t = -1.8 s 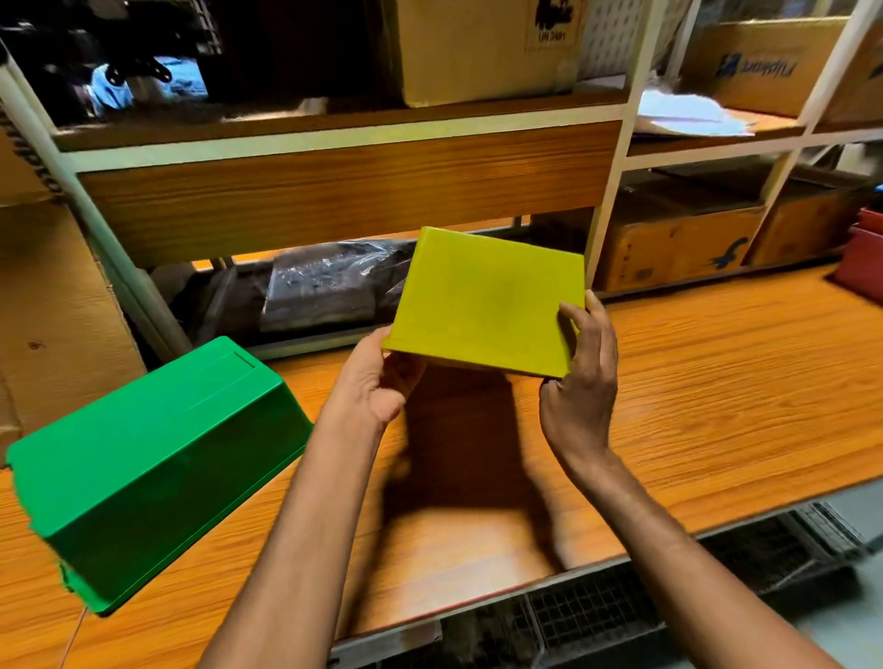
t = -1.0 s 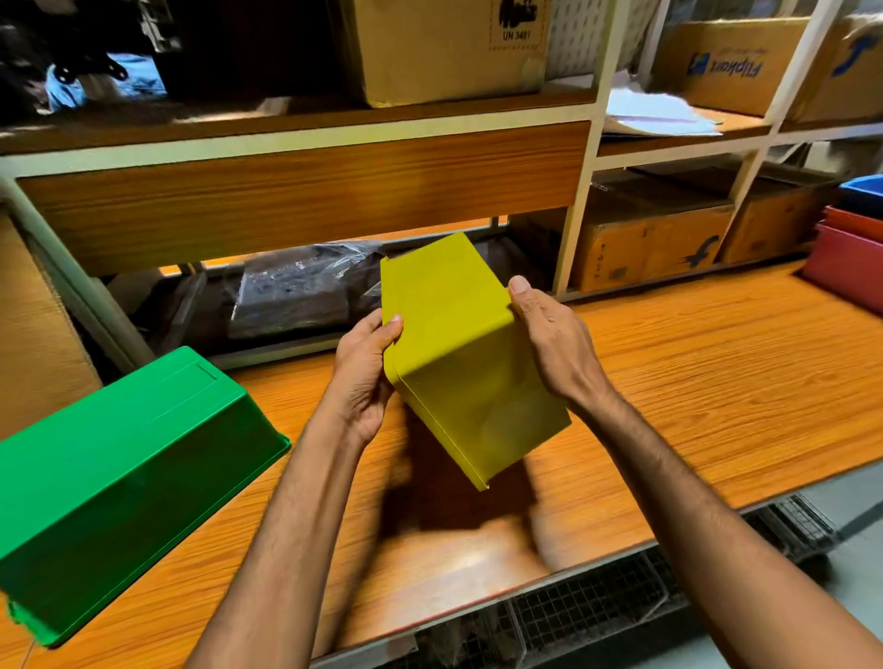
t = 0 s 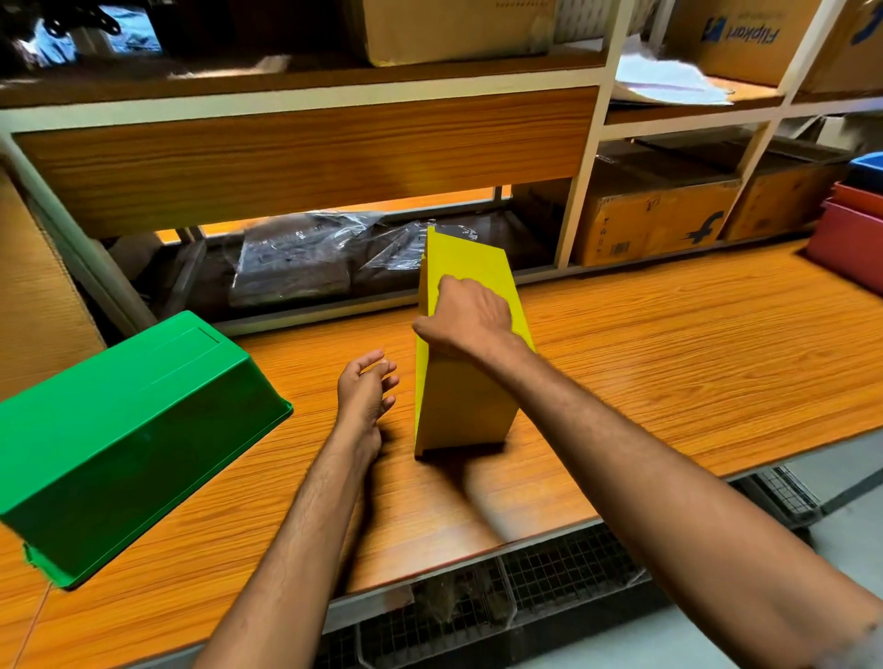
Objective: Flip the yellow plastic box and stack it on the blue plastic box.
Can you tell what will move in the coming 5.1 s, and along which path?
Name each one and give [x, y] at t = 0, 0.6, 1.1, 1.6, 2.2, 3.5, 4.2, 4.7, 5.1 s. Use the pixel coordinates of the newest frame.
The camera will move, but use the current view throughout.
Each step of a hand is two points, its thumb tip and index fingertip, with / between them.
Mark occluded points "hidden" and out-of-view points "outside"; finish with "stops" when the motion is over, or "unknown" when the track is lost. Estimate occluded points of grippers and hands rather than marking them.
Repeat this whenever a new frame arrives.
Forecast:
yellow plastic box: [470, 348] [425, 333] [461, 374] [493, 323] [756, 478] outside outside outside outside
left hand: [385, 364]/[384, 352] [349, 339]/[332, 338] [373, 309]/[375, 315] [413, 365]/[415, 321] [646, 438]/[641, 406] outside outside outside outside
right hand: [422, 311]/[445, 302] [503, 337]/[497, 310] [529, 327]/[519, 333] [582, 367]/[580, 316] outside outside outside outside outside

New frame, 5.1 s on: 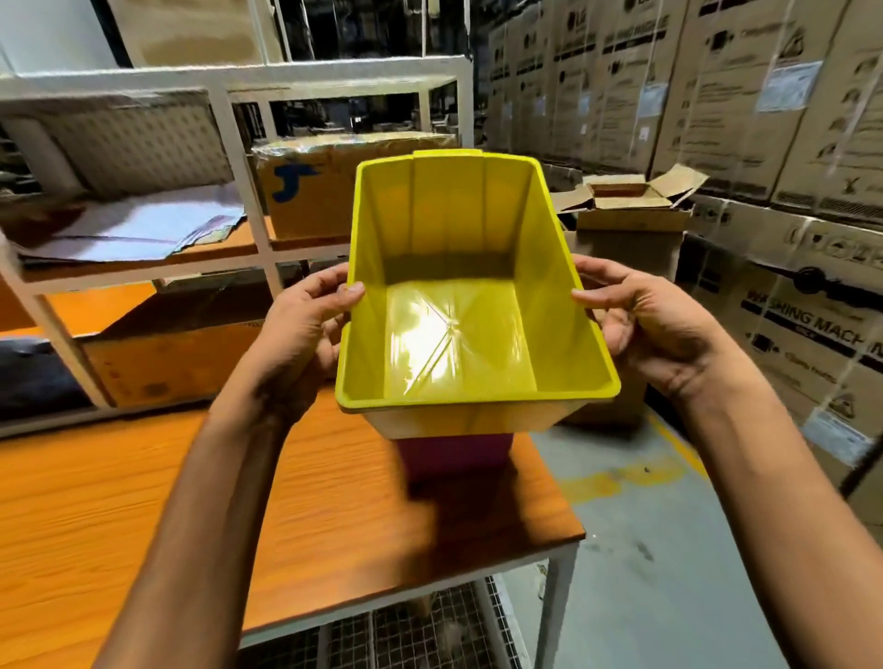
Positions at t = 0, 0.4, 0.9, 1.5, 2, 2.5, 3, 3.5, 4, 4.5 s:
yellow plastic box: [466, 297] [444, 208] [448, 293] [446, 327] [448, 329] [446, 279] [442, 236] [453, 232] [433, 195] [425, 249]
left hand: [362, 297]/[370, 275] [361, 248]/[352, 218] [377, 300]/[381, 293] [383, 335]/[378, 333] [386, 341]/[387, 337] [372, 260]/[382, 258] [361, 203]/[371, 189] [349, 182]/[336, 155] [369, 199]/[320, 199] [340, 222]/[337, 209]
right hand: [577, 308]/[555, 272] [522, 249]/[513, 208] [511, 294]/[491, 281] [501, 326]/[497, 313] [506, 322]/[506, 307] [501, 263]/[507, 248] [507, 164]/[508, 114] [517, 146]/[520, 138] [534, 187]/[543, 172] [499, 232]/[489, 213]

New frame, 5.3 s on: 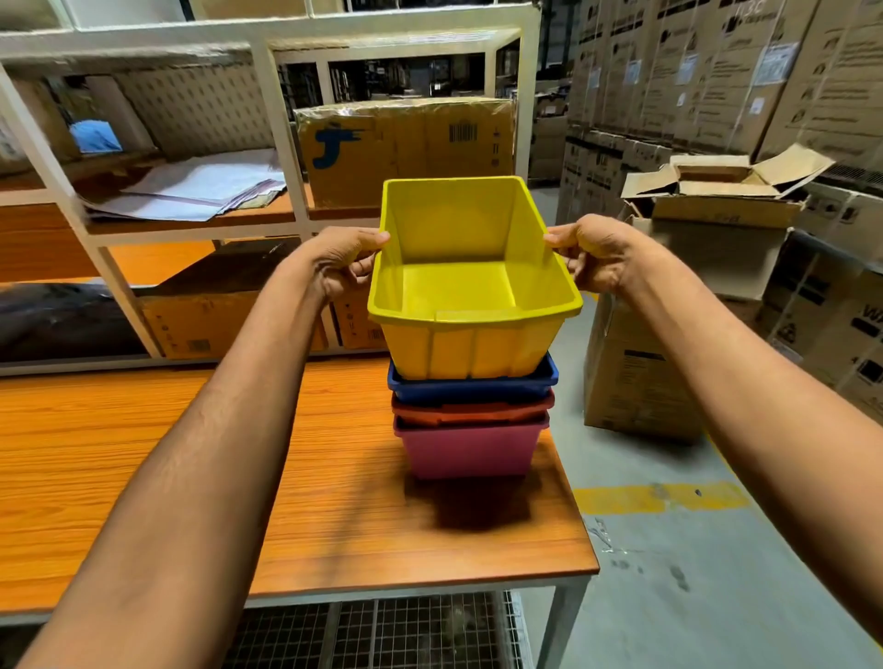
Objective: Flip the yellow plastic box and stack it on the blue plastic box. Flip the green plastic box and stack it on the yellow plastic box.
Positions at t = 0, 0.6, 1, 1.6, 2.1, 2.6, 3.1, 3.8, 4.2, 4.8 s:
yellow plastic box: [466, 279] [465, 314] [467, 321] [468, 303] stops
left hand: [390, 243]/[396, 237] [396, 296]/[398, 297] [398, 300]/[402, 297] [383, 362]/[367, 333] [266, 628]/[239, 573] outside outside outside outside outside
right hand: [551, 249]/[534, 243] [532, 293]/[530, 289] [532, 305]/[528, 301] [513, 352]/[506, 325] [347, 589]/[340, 543] outside outside outside outside outside

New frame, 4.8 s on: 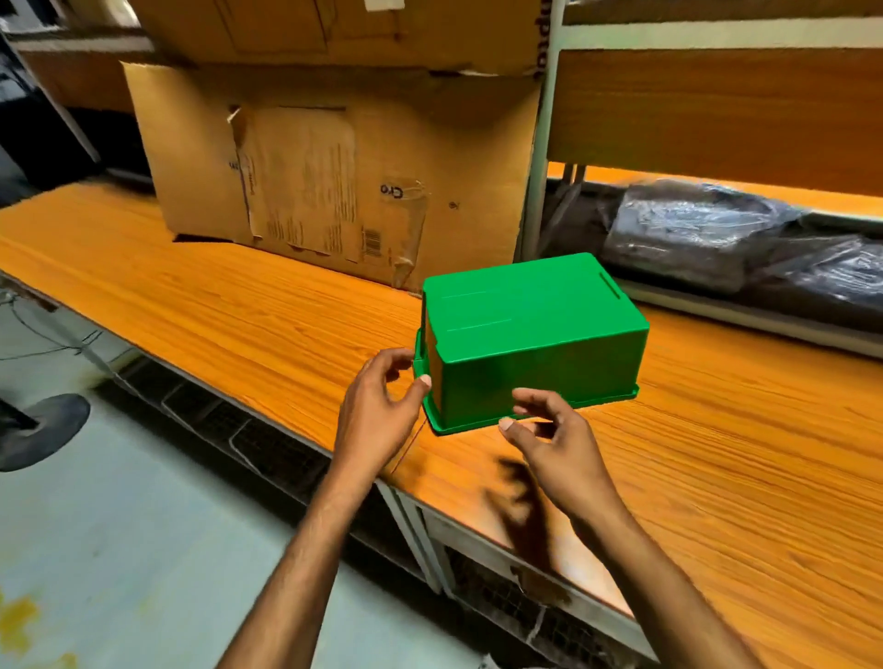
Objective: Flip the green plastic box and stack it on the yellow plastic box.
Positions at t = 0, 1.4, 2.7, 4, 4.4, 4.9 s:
green plastic box: [527, 341] [642, 371] [638, 353] outside outside hidden
left hand: [424, 376]/[417, 349] [488, 238]/[521, 220] [515, 318]/[541, 275] outside unknown
right hand: [502, 424]/[510, 395] [751, 347]/[758, 335] [589, 339]/[639, 274] unknown

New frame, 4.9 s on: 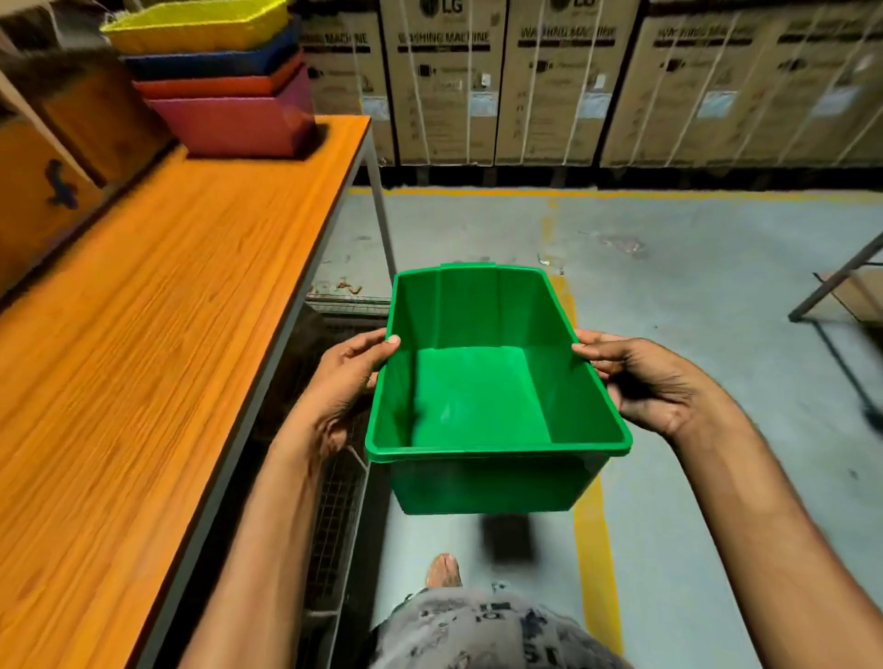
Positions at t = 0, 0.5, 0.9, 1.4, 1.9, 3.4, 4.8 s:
green plastic box: [490, 386] [497, 218] [515, 110] [456, 18] outside outside outside
left hand: [398, 345]/[402, 332] [435, 207]/[435, 196] [466, 127]/[459, 106] [428, 30]/[411, 8] outside outside outside
right hand: [567, 357]/[555, 338] [559, 207]/[552, 192] [567, 109]/[559, 84] [500, 30]/[490, 1] outside outside outside

